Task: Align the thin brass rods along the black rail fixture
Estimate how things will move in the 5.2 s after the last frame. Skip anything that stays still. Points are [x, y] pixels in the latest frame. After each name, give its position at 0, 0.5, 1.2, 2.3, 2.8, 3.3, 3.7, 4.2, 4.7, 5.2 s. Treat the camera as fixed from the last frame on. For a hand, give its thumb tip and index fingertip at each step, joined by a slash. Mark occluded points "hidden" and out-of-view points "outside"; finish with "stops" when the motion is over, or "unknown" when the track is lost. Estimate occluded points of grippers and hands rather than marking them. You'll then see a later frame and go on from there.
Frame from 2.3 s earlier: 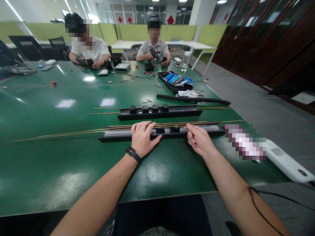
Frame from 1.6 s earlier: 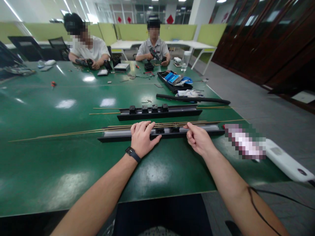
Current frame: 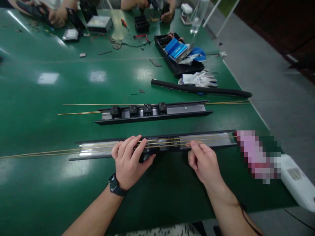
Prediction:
black rail fixture: [157, 145] [156, 146] [154, 151] [154, 148] [154, 149] [154, 148] [154, 149] [154, 149] [155, 147] [156, 146]
right hand: [192, 142]/[189, 147] [192, 141]/[188, 146] [192, 143]/[188, 144] [193, 141]/[188, 142] [197, 141]/[193, 142] [199, 141]/[196, 142] [199, 140]/[197, 141] stops

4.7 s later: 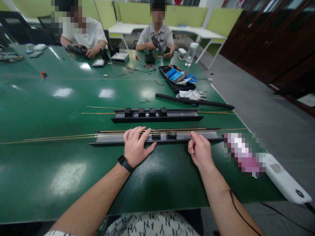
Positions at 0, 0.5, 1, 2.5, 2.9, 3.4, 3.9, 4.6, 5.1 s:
black rail fixture: [157, 138] [158, 138] [158, 139] [158, 139] [158, 139] [159, 145] [159, 158] [159, 159] [160, 156]
bunch of thin brass rods: [152, 132] [152, 132] [152, 131] [152, 131] [153, 131] [153, 137] [153, 148] [153, 150] [153, 147]
left hand: [153, 142]/[151, 130] [153, 142]/[151, 130] [154, 142]/[151, 130] [154, 142]/[151, 130] [154, 142]/[151, 130] [154, 149]/[151, 137] [156, 161]/[152, 148] [155, 163]/[152, 150] [156, 160]/[152, 147]
right hand: [191, 132]/[189, 135] [191, 132]/[190, 135] [191, 132]/[189, 135] [191, 132]/[188, 135] [191, 131]/[184, 137] [193, 138]/[185, 144] [199, 151]/[189, 157] [200, 153]/[189, 158] [198, 148]/[188, 153]

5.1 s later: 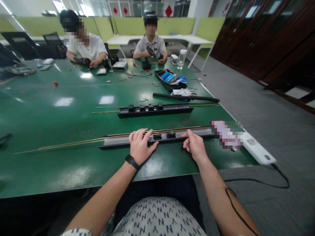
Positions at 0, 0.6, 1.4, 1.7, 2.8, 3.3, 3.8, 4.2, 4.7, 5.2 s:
black rail fixture: [159, 138] [157, 126] stops
bunch of thin brass rods: [154, 132] [153, 120] stops
left hand: [156, 141]/[152, 131] [156, 128]/[151, 119] [155, 127]/[152, 118] stops
right hand: [188, 129]/[182, 136] [182, 116]/[177, 122] [182, 116]/[177, 121] [181, 116]/[177, 121] [182, 116]/[177, 121] [182, 116]/[179, 120] [182, 116]/[179, 119] [180, 116]/[175, 121] stops

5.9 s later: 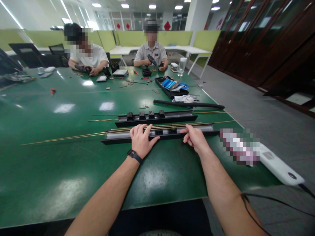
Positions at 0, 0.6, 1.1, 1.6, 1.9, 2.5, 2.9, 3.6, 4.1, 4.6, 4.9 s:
right hand: [186, 125]/[180, 132] [184, 126]/[181, 130] [185, 126]/[183, 130] [186, 126]/[185, 129] [189, 126]/[187, 129] [185, 126]/[183, 130] [184, 126]/[182, 130] stops

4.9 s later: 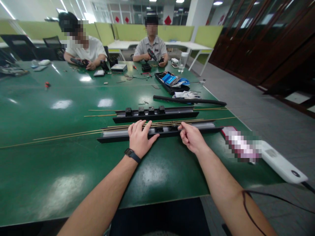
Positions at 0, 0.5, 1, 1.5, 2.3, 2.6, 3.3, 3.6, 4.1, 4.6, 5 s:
right hand: [182, 122]/[181, 127] [182, 122]/[181, 127] [182, 122]/[180, 127] [181, 122]/[179, 128] [186, 122]/[186, 126] [184, 122]/[183, 126] [188, 121]/[186, 125] stops

